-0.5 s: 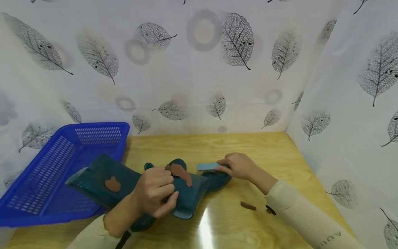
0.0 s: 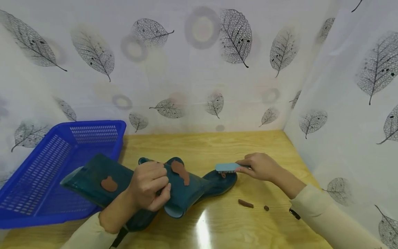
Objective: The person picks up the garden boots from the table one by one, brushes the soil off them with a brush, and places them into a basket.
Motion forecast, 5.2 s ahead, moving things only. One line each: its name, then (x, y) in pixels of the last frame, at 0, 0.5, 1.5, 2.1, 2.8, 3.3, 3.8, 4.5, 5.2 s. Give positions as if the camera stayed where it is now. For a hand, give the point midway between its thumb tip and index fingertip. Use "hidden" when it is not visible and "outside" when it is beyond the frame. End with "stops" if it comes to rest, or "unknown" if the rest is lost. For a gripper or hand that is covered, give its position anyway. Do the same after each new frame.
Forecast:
light blue brush: (231, 167) (243, 167) (213, 175) (239, 166) (217, 175) (238, 166) (214, 175) (244, 163) (234, 158)
brown soil clump: (223, 174) (229, 172) hidden (229, 173) (229, 173) (229, 173) (231, 173) (234, 172) (243, 174)
right hand: (235, 169) (248, 169) (216, 176) (242, 168) (221, 175) (241, 168) (220, 176) (249, 165) (240, 162)

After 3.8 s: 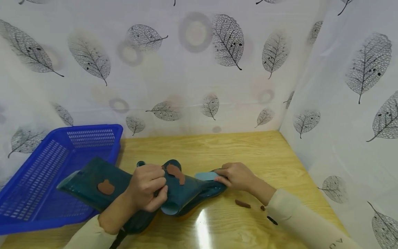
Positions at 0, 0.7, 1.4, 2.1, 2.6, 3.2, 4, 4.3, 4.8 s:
light blue brush: (210, 176) (240, 164) (229, 158) (181, 162) (176, 167) (186, 167) (175, 166) (184, 170) (188, 172)
brown soil clump: (226, 173) (229, 172) (238, 173) stops
brown soil clump: (177, 173) (177, 173) (177, 173) (180, 175) (179, 178) stops
right hand: (217, 177) (244, 165) (235, 162) (187, 163) (182, 167) (194, 167) (181, 165) (191, 171) (195, 172)

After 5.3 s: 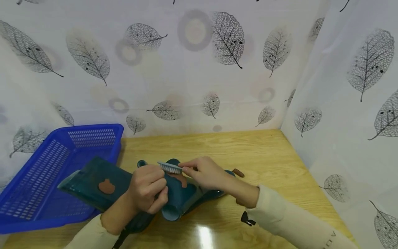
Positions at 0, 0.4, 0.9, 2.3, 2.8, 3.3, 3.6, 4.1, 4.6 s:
light blue brush: (174, 167) (194, 175) (177, 163) (185, 179) (193, 189) (188, 174) (182, 169) (189, 193) (185, 181)
brown soil clump: (180, 179) (179, 183) (181, 179) (178, 187) (178, 184) (179, 181) (179, 179) (178, 184) (177, 189)
left hand: (160, 189) (159, 188) (158, 191) (159, 188) (158, 186) (159, 188) (162, 187) (161, 181) (160, 185)
right hand: (181, 168) (201, 172) (183, 164) (192, 180) (201, 188) (192, 177) (188, 172) (196, 193) (191, 183)

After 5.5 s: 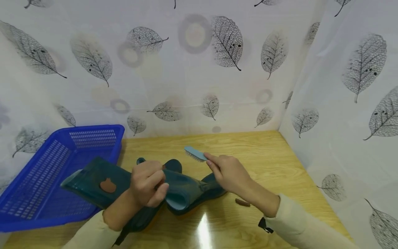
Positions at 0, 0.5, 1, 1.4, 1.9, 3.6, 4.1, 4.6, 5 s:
dark green rubber boot: (188, 191) (189, 189) (191, 187) (189, 184) (182, 175) (70, 116) (30, 124) (13, 150) (40, 167)
light blue brush: (200, 155) (224, 143) (235, 146) (250, 150) (260, 153) (260, 158) stops
brown soil clump: (185, 168) (190, 159) stops
left hand: (161, 185) (173, 192) (179, 173) (176, 161) (173, 150) outside outside outside outside
right hand: (206, 159) (230, 147) (242, 152) (257, 159) (267, 162) (269, 167) stops

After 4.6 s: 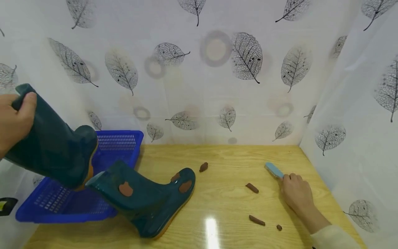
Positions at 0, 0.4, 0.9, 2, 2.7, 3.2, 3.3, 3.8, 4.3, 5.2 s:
dark green rubber boot: (55, 147) (73, 164) (70, 170) (67, 175) (59, 175) (63, 171) stops
blue plastic basket: (83, 178) (83, 178) (83, 178) (83, 178) (84, 179) (89, 174) stops
left hand: (23, 104) (45, 129) (53, 139) (56, 154) (71, 211) (75, 202) (77, 198) (95, 165) (111, 169) (134, 164)

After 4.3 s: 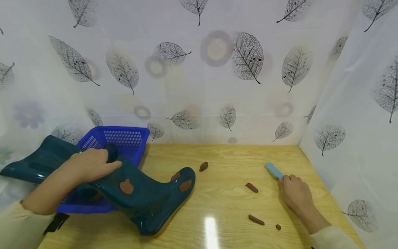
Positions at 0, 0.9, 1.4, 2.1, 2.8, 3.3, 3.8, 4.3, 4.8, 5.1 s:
dark green rubber boot: (147, 197) (151, 193) (154, 185) (181, 185) (188, 186) (187, 187) stops
light blue brush: (277, 173) (276, 172) (277, 172) (276, 173) (276, 173) (274, 171) (238, 176) (226, 183) (218, 182) (213, 183)
left hand: (112, 166) (135, 162) (142, 162) (167, 165) (174, 153) (170, 155) (160, 158) stops
right hand: (284, 184) (284, 183) (284, 183) (283, 184) (283, 183) (279, 177) (246, 181) (232, 184) (224, 184) (217, 183)

